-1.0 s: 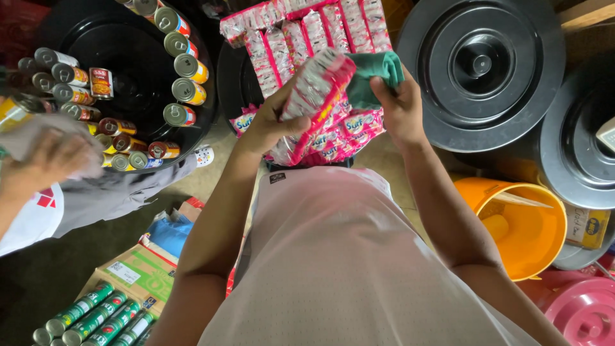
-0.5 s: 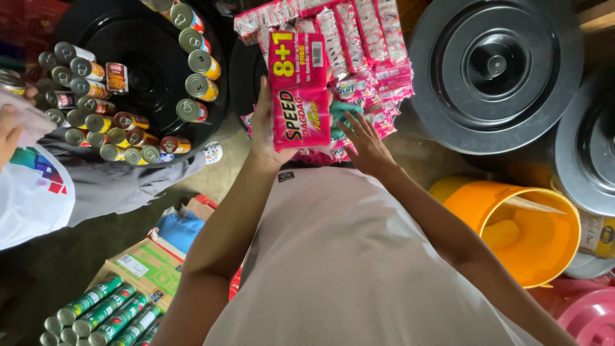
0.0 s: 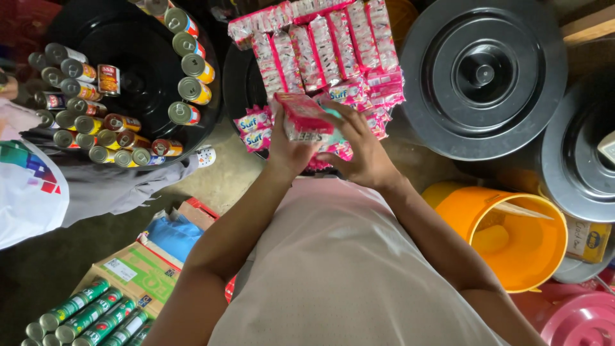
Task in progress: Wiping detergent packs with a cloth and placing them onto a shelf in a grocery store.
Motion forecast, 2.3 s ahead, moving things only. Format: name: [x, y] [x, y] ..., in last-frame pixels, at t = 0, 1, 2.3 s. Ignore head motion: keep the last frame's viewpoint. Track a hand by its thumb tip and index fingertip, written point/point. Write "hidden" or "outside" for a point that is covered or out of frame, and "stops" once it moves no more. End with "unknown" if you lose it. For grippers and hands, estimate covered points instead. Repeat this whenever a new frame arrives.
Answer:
pink Speed detergent pack: [306, 117] [365, 129] hidden
left hand: [277, 107]/[303, 96] [339, 125]/[364, 115] unknown
right hand: [317, 162]/[318, 111] [380, 166]/[374, 133] unknown

